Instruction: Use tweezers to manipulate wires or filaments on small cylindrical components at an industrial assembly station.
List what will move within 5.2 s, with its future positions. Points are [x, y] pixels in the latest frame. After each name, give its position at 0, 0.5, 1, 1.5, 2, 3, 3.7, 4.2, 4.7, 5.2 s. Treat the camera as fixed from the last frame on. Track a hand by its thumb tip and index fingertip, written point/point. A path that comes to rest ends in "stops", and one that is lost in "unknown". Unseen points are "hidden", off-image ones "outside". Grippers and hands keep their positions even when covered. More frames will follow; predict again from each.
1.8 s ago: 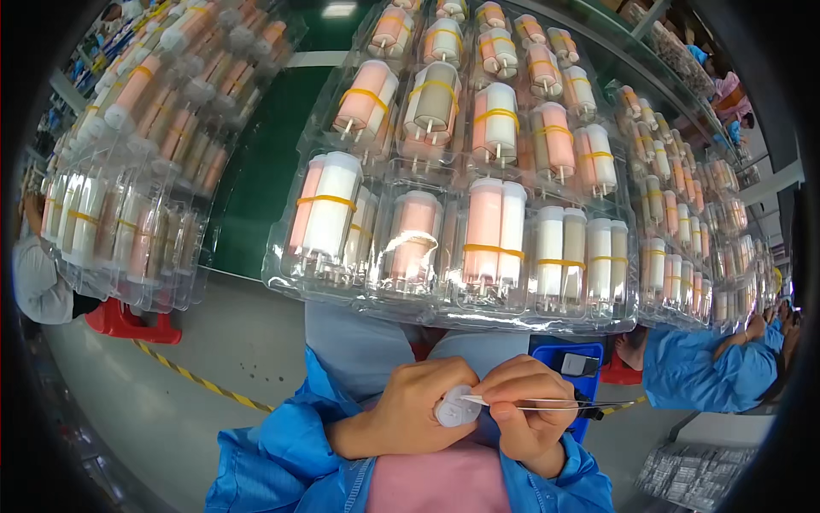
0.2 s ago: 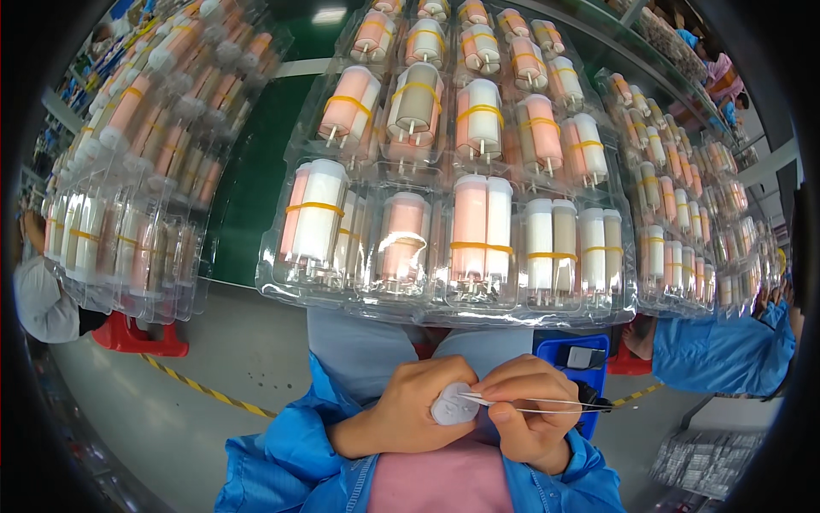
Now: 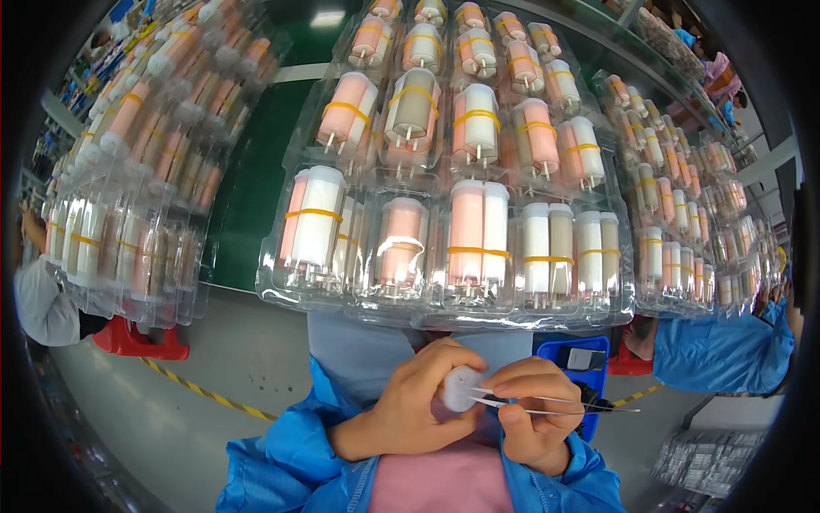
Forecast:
metal tweezers with white tips: [551, 404] [545, 409] [541, 410] [542, 407] [541, 408] [541, 407] [536, 424] [547, 403] [541, 409] [541, 399]
left hand: [477, 405]/[480, 372] [481, 413]/[477, 382] [486, 405]/[473, 382] [476, 403]/[475, 381] [474, 402]/[474, 381] [478, 402]/[475, 383] [471, 393]/[463, 371] [474, 394]/[463, 373] [474, 394]/[467, 376] [479, 394]/[469, 378]
right hand: [488, 405]/[498, 383] [479, 416]/[488, 395] [472, 416]/[482, 396] [469, 412]/[483, 395] [471, 413]/[484, 394] [471, 411]/[483, 399] [460, 411]/[471, 400] [476, 406]/[487, 390] [471, 408]/[481, 396] [481, 397]/[491, 380]

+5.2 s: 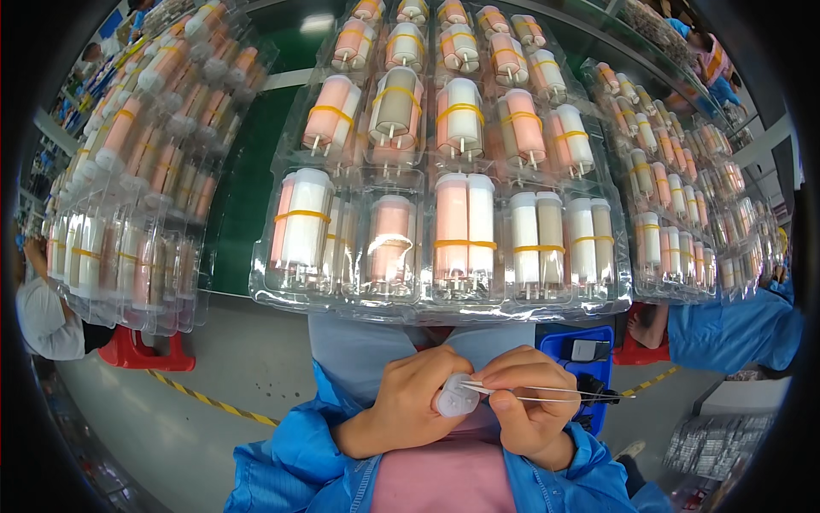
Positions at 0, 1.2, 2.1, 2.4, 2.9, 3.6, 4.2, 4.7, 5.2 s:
right hand: [479, 393]/[488, 375] [484, 391]/[491, 376] [469, 397]/[480, 386] [471, 388]/[479, 377] [484, 394]/[490, 380] [481, 401]/[486, 384] [465, 407]/[474, 391] stops

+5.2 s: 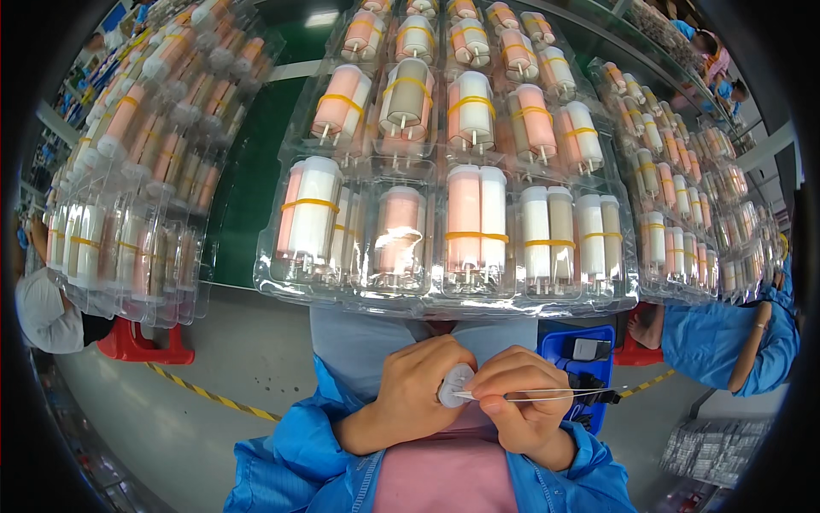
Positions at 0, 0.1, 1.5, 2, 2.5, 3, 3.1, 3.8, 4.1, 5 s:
metal tweezers with white tips: [541, 394] [541, 394] [555, 385] [541, 391] [542, 393] [545, 395] [545, 395] [546, 400] [544, 405] [561, 395]
right hand: [469, 401]/[479, 391] [468, 401]/[476, 391] [499, 393]/[500, 377] [476, 395]/[488, 375] [472, 393]/[483, 376] [476, 395]/[488, 383] [476, 395]/[489, 384] [473, 396]/[484, 387] [469, 398]/[480, 388] [495, 397]/[500, 381]

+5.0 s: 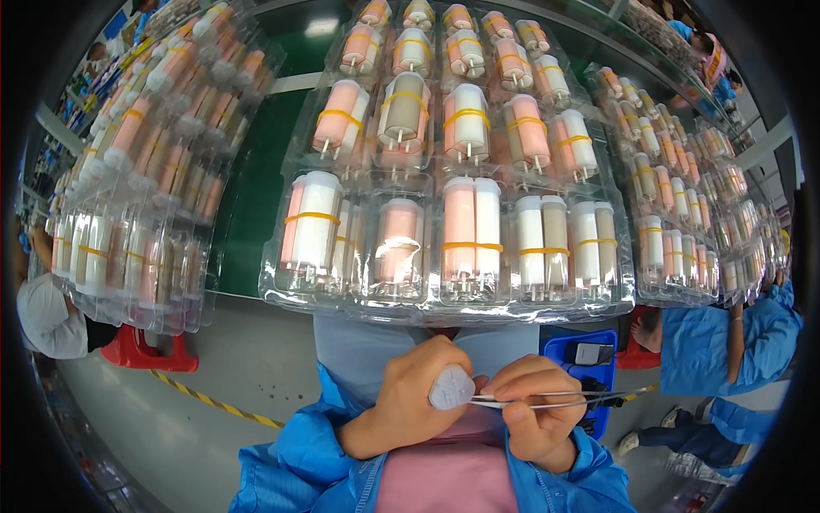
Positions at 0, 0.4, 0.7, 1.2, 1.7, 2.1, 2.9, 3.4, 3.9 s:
metal tweezers with white tips: [559, 399] [560, 377] [560, 366] [563, 368] [560, 382] [542, 406] [542, 404] [540, 417] [613, 380]
left hand: [475, 388]/[470, 368] [488, 400]/[472, 358] [489, 411]/[457, 366] [496, 407]/[455, 362] [489, 397]/[474, 369] [481, 398]/[473, 380] [480, 394]/[472, 379] [478, 394]/[466, 373] [488, 396]/[473, 368]
right hand: [494, 401]/[499, 386] [516, 392]/[508, 375] [538, 380]/[520, 366] [534, 381]/[517, 367] [510, 396]/[503, 376] [474, 415]/[482, 398] [472, 412]/[482, 399] [462, 412]/[473, 401] [575, 397]/[564, 364]

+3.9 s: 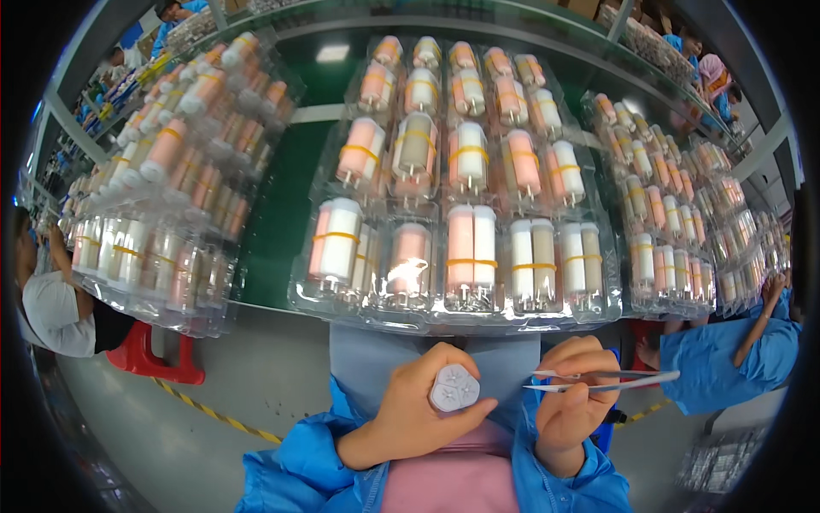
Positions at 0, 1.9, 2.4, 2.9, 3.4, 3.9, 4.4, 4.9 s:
metal tweezers with white tips: [600, 380] [555, 498] [557, 437] [535, 416] [566, 409] [550, 398] [490, 398] [499, 389]
rubber-banded bundle of white, grey and pink cylinders: [452, 390] [453, 460] [463, 435] [443, 416] [466, 414] [436, 398] [411, 385] [426, 384]
left hand: [487, 402]/[473, 375] [481, 476]/[485, 481] [489, 462]/[481, 418] [471, 445]/[464, 378] [499, 431]/[491, 377] [483, 423]/[471, 383] [397, 411]/[394, 338] [422, 408]/[408, 340]
right hand: [563, 395]/[554, 367] [516, 501]/[526, 476] [506, 438]/[517, 410] [480, 407]/[494, 379] [503, 402]/[512, 375] [497, 400]/[502, 376] [432, 393]/[436, 364] [432, 387]/[440, 356]

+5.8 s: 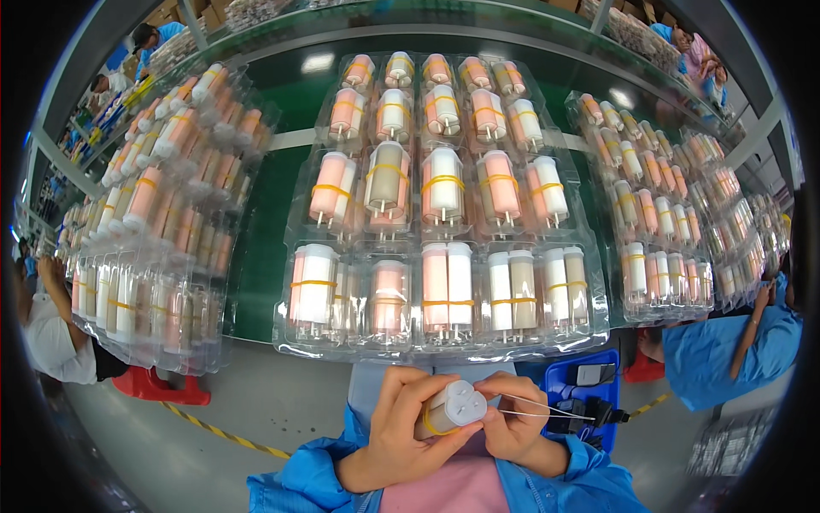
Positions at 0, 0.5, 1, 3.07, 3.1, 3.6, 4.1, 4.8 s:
metal tweezers with white tips: [536, 408] [539, 404] [541, 402] [535, 384] [535, 386] [517, 424] [511, 422] [519, 416]
rubber-banded bundle of white, grey and pink cylinders: [450, 410] [454, 413] [463, 416] [380, 292] stops
rubber-banded bundle of pink and white cylinders: [447, 287] [447, 287] [447, 287] [439, 419] [440, 420] [447, 425] stops
left hand: [476, 423]/[452, 377] [469, 427]/[450, 380] [471, 430]/[455, 391] [462, 434]/[454, 409] [464, 430]/[456, 408] [467, 420]/[458, 408] [464, 412]/[455, 401] [462, 411]/[454, 399]
right hand: [474, 407]/[481, 382] [480, 406]/[486, 380] [484, 401]/[488, 377] [538, 388]/[503, 382] [533, 393]/[500, 385] [467, 438]/[468, 418] [461, 435]/[465, 416] [462, 428]/[467, 414]

